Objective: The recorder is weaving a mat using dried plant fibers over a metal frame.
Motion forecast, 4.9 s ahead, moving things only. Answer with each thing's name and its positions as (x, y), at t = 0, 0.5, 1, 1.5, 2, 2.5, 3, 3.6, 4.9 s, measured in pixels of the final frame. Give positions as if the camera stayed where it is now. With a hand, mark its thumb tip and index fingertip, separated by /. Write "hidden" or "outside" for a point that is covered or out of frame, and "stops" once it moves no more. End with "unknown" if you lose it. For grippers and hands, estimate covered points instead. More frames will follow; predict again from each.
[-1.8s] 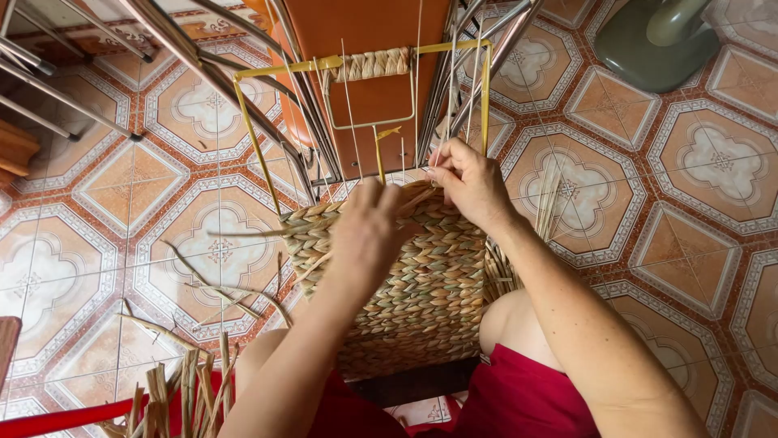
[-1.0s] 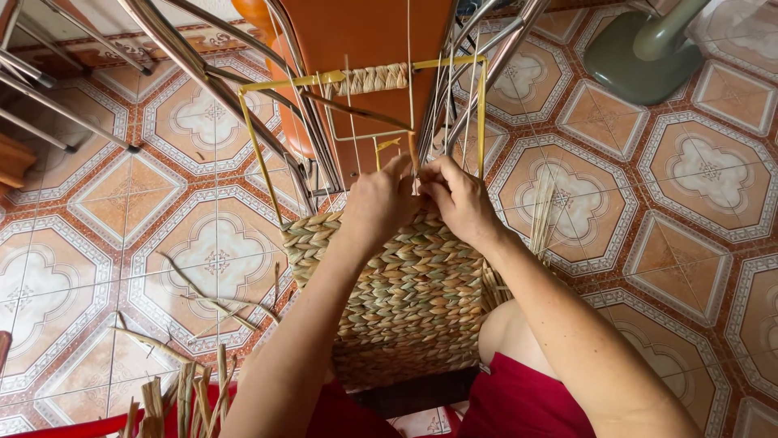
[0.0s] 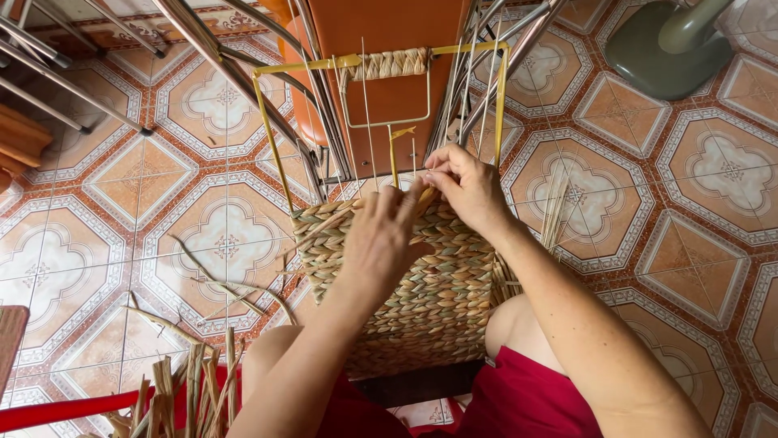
left hand: (428, 243)/(417, 178) (401, 185)/(384, 173) (414, 168)/(414, 164) (366, 200)/(362, 200) (383, 204)/(375, 197) (404, 195)/(391, 191) (402, 229)/(413, 223) (424, 200)/(415, 199) (408, 181)/(404, 168)
right hand: (430, 172)/(431, 165) (413, 189)/(418, 182) (434, 173)/(433, 165) (416, 180)/(415, 176) (416, 184)/(411, 176) (405, 176)/(407, 166) (435, 168)/(421, 159) (428, 182)/(416, 168) (465, 212)/(455, 215)

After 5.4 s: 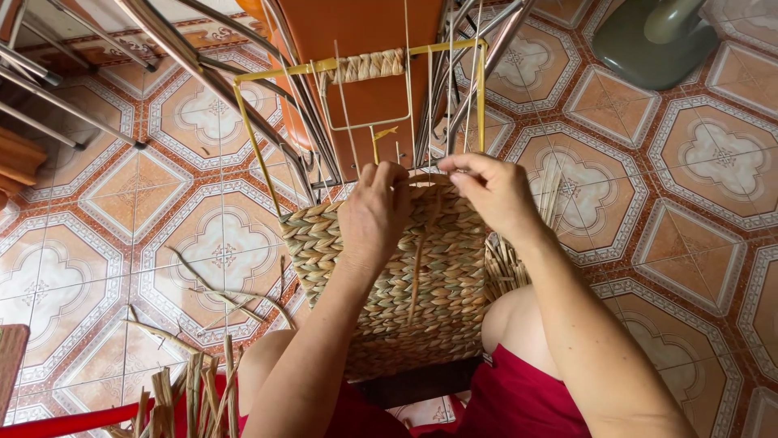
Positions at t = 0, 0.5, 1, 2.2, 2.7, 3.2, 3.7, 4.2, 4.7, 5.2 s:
long pale green fiber strand: hidden hidden hidden hidden hidden hidden (308, 283) (315, 259) (312, 256) (342, 244)
golden brown fiber strand: (425, 179) (344, 205) (448, 146) (437, 264) (439, 260) (439, 259) (436, 261) (441, 257) (427, 256) (393, 177)
left hand: (402, 179)/(395, 183) (447, 192)/(436, 189) (444, 210)/(420, 192) (169, 290)/(162, 285) (186, 407)/(167, 414) (93, 380)/(91, 398) (426, 207)/(431, 195) (444, 175)/(443, 176) (430, 192)/(437, 168) (381, 179)/(370, 173)
right hand: (454, 179)/(443, 167) (450, 180)/(444, 172) (478, 240)/(458, 239) (451, 175)/(452, 171) (457, 172)/(457, 170) (455, 167)/(456, 165) (465, 169)/(465, 166) (476, 186)/(473, 179) (453, 147)/(459, 149) (433, 185)/(430, 177)

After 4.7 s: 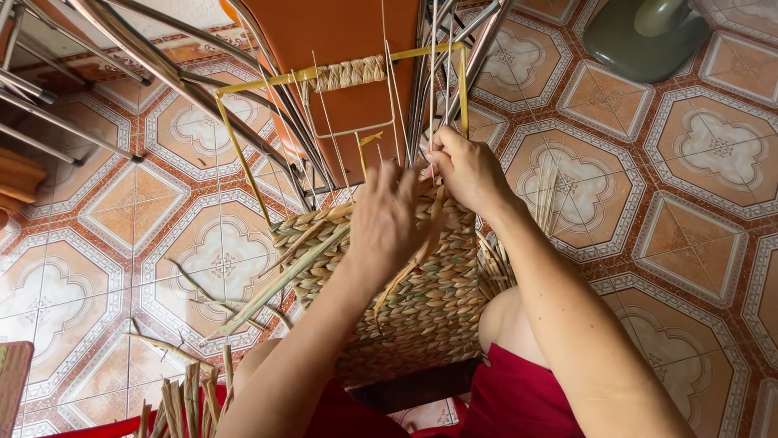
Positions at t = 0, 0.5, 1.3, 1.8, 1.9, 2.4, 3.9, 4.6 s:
long pale green fiber strand: (298, 268) (327, 254) (304, 298) (303, 306) (302, 307) (288, 293) (266, 276) (250, 248)
golden brown fiber strand: (413, 262) (373, 185) (407, 193) (343, 133) (321, 165) (289, 224) (371, 271) (360, 191)
left hand: (412, 197)/(418, 173) (359, 188)/(348, 183) (404, 167)/(412, 174) (396, 209)/(418, 197) (389, 196)/(386, 162) (384, 222)/(398, 193) (352, 211)/(342, 214) (367, 204)/(373, 198)
right hand: (432, 152)/(438, 153) (414, 190)/(411, 183) (425, 166)/(426, 163) (405, 186)/(415, 178) (419, 181)/(409, 180) (429, 161)/(427, 163) (404, 174)/(405, 172) (387, 200)/(384, 191)

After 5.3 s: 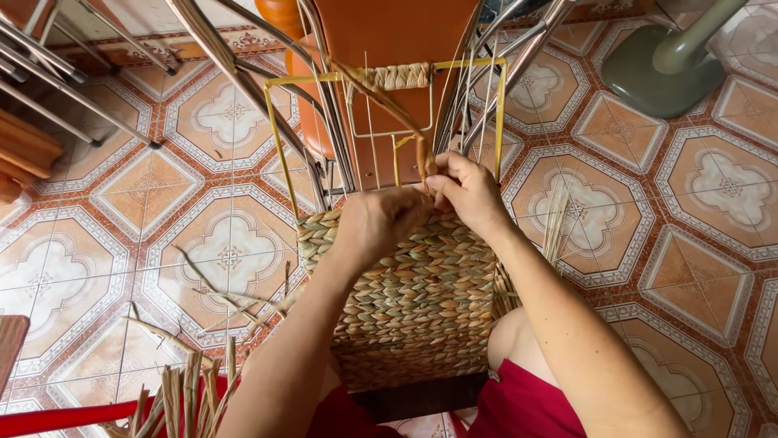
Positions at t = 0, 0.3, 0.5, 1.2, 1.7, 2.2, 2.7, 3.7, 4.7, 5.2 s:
long pale green fiber strand: (295, 296) (304, 300) (303, 294) (234, 222) (257, 43) (412, 63) (457, 63) (463, 104) (331, 182) (307, 202)
golden brown fiber strand: (389, 107) (386, 204) (384, 204) (385, 280) (386, 333) (358, 283) stops
left hand: (424, 204)/(421, 198) (387, 203)/(370, 207) (397, 214)/(378, 184) (382, 192)/(367, 187) (409, 212)/(393, 219) (393, 165)/(386, 164) (395, 172)/(385, 175) (374, 179)/(372, 171) (308, 194)/(317, 198) (303, 212)/(310, 219)
right hand: (430, 180)/(426, 177) (415, 191)/(414, 184) (418, 182)/(420, 178) (397, 202)/(402, 195) (411, 180)/(419, 170) (410, 209)/(403, 197) (423, 141)/(437, 118) (407, 188)/(408, 187) (413, 172)/(406, 164) (396, 170)/(401, 158)

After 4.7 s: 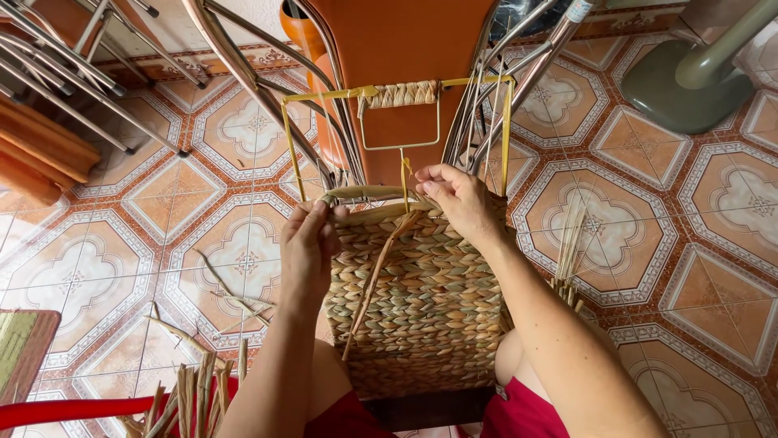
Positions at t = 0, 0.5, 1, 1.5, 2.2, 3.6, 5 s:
long pale green fiber strand: (346, 192) (324, 210) (242, 249) (251, 244) (268, 233) (302, 226) (333, 286)
left hand: (325, 204)/(333, 208) (319, 220)/(326, 227) (228, 227)/(242, 243) (243, 227)/(262, 226) (296, 214)/(323, 221) (408, 225)/(392, 225) (359, 225)/(353, 222)
right hand: (425, 185)/(419, 177) (409, 183)/(414, 172) (418, 179)/(421, 167) (425, 177)/(436, 162) (412, 143)/(417, 148) (423, 196)/(422, 189) (392, 205)/(392, 200)

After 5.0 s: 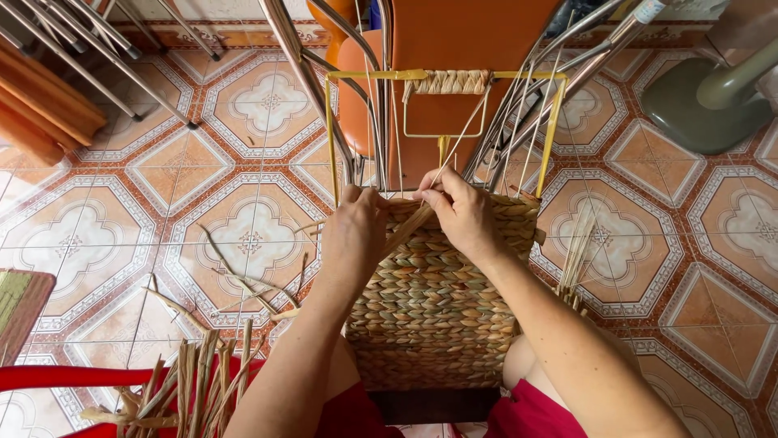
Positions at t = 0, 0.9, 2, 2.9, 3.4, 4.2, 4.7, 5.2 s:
long pale green fiber strand: (353, 270) (324, 159) (261, 246) (271, 224) (376, 221) (348, 256) (292, 278) (231, 234)
left hand: (383, 210)/(377, 206) (394, 192)/(392, 199) (357, 208)/(327, 163) (376, 208)/(363, 197) (383, 196)/(375, 188) (335, 204)/(331, 190) (374, 224)/(368, 200) (351, 204)/(341, 197)
right hand: (422, 191)/(422, 186) (409, 191)/(413, 193) (396, 196)/(399, 192) (379, 206)/(377, 193) (400, 191)/(397, 186) (386, 195)/(389, 192) (391, 191)/(391, 187) (362, 210)/(363, 199)

